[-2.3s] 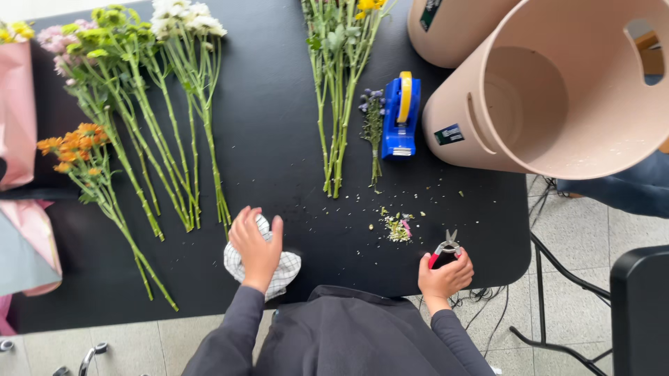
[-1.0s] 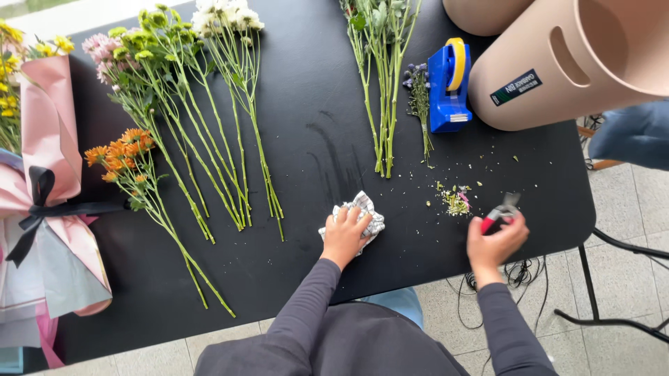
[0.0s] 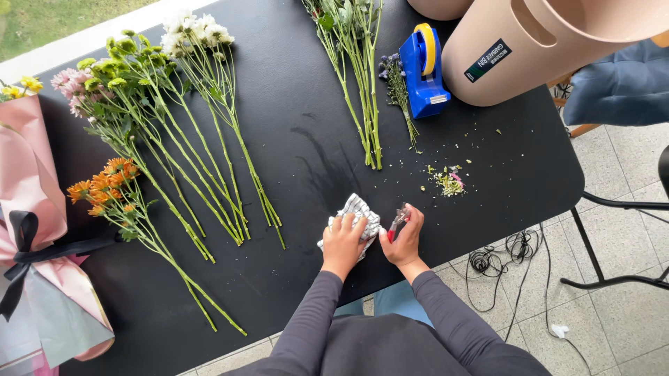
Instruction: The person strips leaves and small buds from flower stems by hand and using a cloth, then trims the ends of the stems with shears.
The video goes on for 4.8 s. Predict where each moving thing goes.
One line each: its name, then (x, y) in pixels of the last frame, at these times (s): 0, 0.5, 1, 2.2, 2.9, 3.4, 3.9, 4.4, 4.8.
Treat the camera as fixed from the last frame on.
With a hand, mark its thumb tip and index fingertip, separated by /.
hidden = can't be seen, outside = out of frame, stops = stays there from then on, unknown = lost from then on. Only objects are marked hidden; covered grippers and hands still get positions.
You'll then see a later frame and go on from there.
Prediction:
white checked cloth: (352, 222) (385, 234) (440, 197) (372, 251) (431, 203) (370, 204) (402, 171) (429, 190) (402, 191)
red-handled shears: (397, 223) (494, 207) (554, 207) (532, 185) stops
left hand: (366, 240)/(365, 220) (394, 243)/(381, 226) (425, 191)/(414, 182) (362, 246)/(347, 242) (420, 204)/(408, 196) (375, 199)/(361, 188) (400, 162)/(389, 149) (431, 181)/(425, 165) (406, 188)/(398, 171)
right hand: (382, 230)/(408, 205) (474, 207)/(508, 192) (524, 213)/(553, 190) (512, 201)/(526, 176) (515, 197)/(531, 178) (514, 199)/(531, 179) (512, 201)/(529, 178) stops

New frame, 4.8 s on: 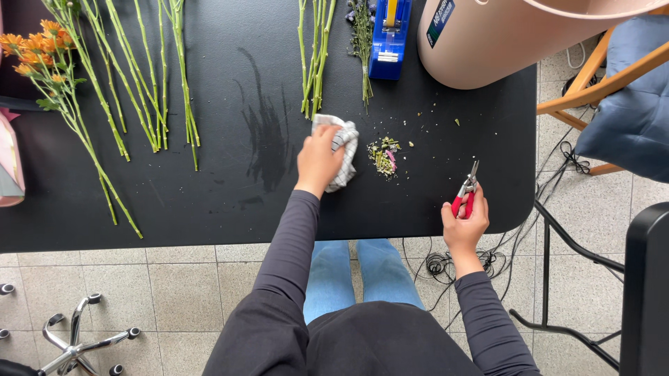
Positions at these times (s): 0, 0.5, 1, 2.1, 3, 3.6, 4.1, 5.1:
white checked cloth: (338, 151) (312, 171) (294, 186) (300, 191) (303, 192) (313, 191) (314, 190) (309, 194)
red-handled shears: (466, 192) (478, 188) (499, 127) (505, 125) stops
left hand: (342, 150)/(341, 130) (306, 157)/(303, 145) (283, 171)/(275, 164) (287, 179)/(281, 173) (288, 182)/(282, 174) (301, 181)/(294, 172) stops
right hand: (447, 205)/(475, 182) (460, 196)/(482, 178) (481, 144)/(524, 121) (408, 156)/(413, 128) (437, 151)/(446, 125) (409, 148)/(402, 121) (390, 155)/(376, 140) (423, 193)/(458, 183)

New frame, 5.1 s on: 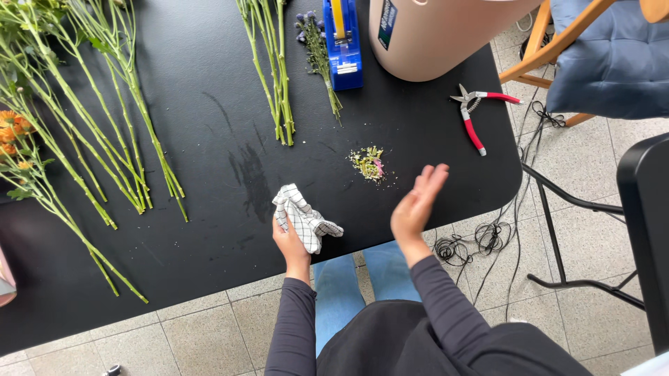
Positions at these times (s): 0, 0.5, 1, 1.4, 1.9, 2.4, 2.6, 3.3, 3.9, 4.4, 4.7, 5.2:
white checked cloth: (304, 217) (306, 218) (306, 218) (306, 218) (307, 216) (308, 217) (310, 217) (308, 217) (312, 210) (251, 177) (199, 166) (145, 158)
white flower stem: hidden hidden hidden hidden hidden hidden hidden hidden hidden (127, 86) (141, 77) (109, 104)
left hand: (290, 208)/(284, 201) (291, 208)/(286, 200) (292, 210)/(288, 201) (292, 210)/(287, 201) (293, 208)/(287, 199) (294, 209)/(287, 200) (295, 208)/(289, 200) (292, 209)/(289, 200) (307, 214)/(305, 198) (187, 182)/(176, 176) (192, 181)/(183, 180) (157, 189)/(153, 181)
right hand: (415, 189)/(446, 172) (402, 174)/(435, 157) (372, 194)/(412, 172) (358, 205)/(393, 174) (365, 218)/(355, 187) (328, 175)/(352, 144) (328, 179)/(343, 147) (329, 174)/(356, 143) (300, 220)/(298, 197) (244, 172)/(239, 154) (195, 143)/(209, 133) (127, 151)/(137, 146)

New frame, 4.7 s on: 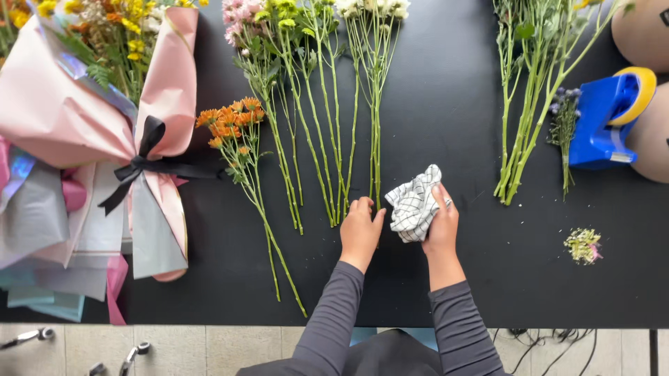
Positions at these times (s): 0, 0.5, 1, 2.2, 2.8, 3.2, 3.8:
white checked cloth: (414, 205) (386, 189) (385, 228) (436, 257) (480, 249) (468, 257) (468, 257)
white flower stem: (376, 104) (375, 130) (370, 148) (280, 184) (270, 222) (311, 231) (463, 261)
left hand: (382, 212)/(371, 207) (389, 221)/(385, 212) (378, 175)/(389, 165) (330, 187)/(348, 208) (286, 206)/(301, 228) (331, 218)/(349, 238) (556, 267)/(557, 260)
right hand: (433, 187)/(435, 177) (381, 179)/(381, 174) (370, 231)/(376, 201) (428, 259)/(440, 244) (458, 260)/(491, 236) (480, 270)/(483, 268) (609, 274)/(609, 267)

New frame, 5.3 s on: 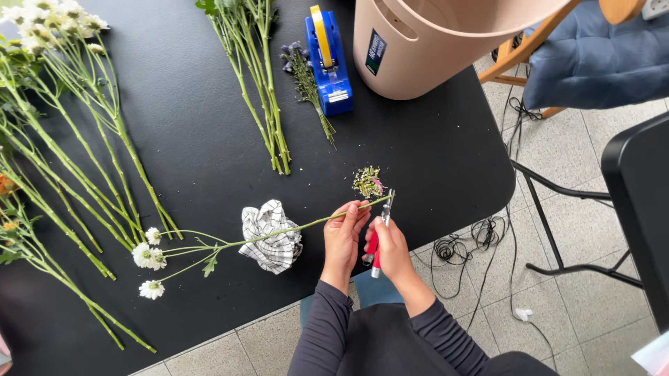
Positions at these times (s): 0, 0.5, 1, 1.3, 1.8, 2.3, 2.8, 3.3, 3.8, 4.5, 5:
red-handled shears: (379, 230) (383, 217) (416, 220) (469, 216) (454, 210) (395, 189) (396, 211) (392, 217) (387, 222) (342, 229) (321, 191)
white flower stem: (263, 237) (271, 245) (254, 238) (253, 241) (249, 242) (250, 241) (254, 239) (251, 238) (251, 240) (240, 136) (155, 111)
left hand: (355, 206)/(359, 201) (363, 199)/(365, 193) (349, 198)/(351, 195) (343, 199)/(345, 197) (340, 201)/(342, 199) (340, 201)/(342, 198) (351, 198)/(345, 195) (360, 199)/(354, 193) (362, 202)/(356, 195) (311, 250)/(311, 235) (231, 223)/(236, 207)
right hand: (376, 219)/(368, 230) (380, 203)/(372, 222) (403, 226)/(413, 227) (459, 222)/(465, 214) (453, 221)/(460, 209) (393, 201)/(399, 189) (393, 230)/(399, 215) (385, 232)/(386, 218) (375, 227)/(377, 232) (329, 247)/(329, 222) (308, 199)/(329, 179)

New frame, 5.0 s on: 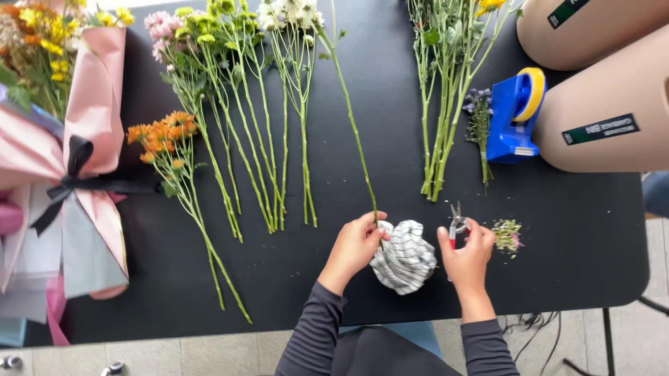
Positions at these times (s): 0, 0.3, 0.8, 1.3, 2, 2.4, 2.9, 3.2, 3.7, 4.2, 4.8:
white checked cloth: (402, 257) (402, 257) (402, 257) (382, 246) (327, 222) (325, 252) (354, 276) (446, 273) (585, 220) (587, 213) (587, 213)
red-handled shears: (457, 228) (441, 233) (436, 236) (436, 236) (436, 236) (436, 236) (436, 236) (436, 236) (436, 236) (432, 237) (484, 297)
white flower stem: (348, 110) (375, 99) (374, 118) stops
white flower stem: (303, 115) (303, 115) (303, 115) (305, 121) (317, 118) (328, 129) (315, 136) (301, 123) (311, 146) (371, 172) (337, 195)
left hand: (382, 231)/(387, 217) (363, 206)/(369, 199) (372, 197)/(361, 178) (309, 175)/(305, 165) (316, 151)/(334, 150) (326, 148)/(339, 156) (320, 162)/(335, 169) (308, 157)/(324, 163) (336, 194)/(343, 217) (383, 208)/(395, 224) (370, 204)/(377, 229)
right hand: (441, 231)/(469, 220) (440, 234)/(467, 228) (438, 237)/(437, 224) (379, 235)/(393, 212) (313, 207)/(320, 204) (316, 246)/(318, 232) (351, 277)/(365, 265) (444, 267)/(462, 261) (600, 208)/(625, 212) (407, 267)/(447, 237) (475, 306)/(471, 288)

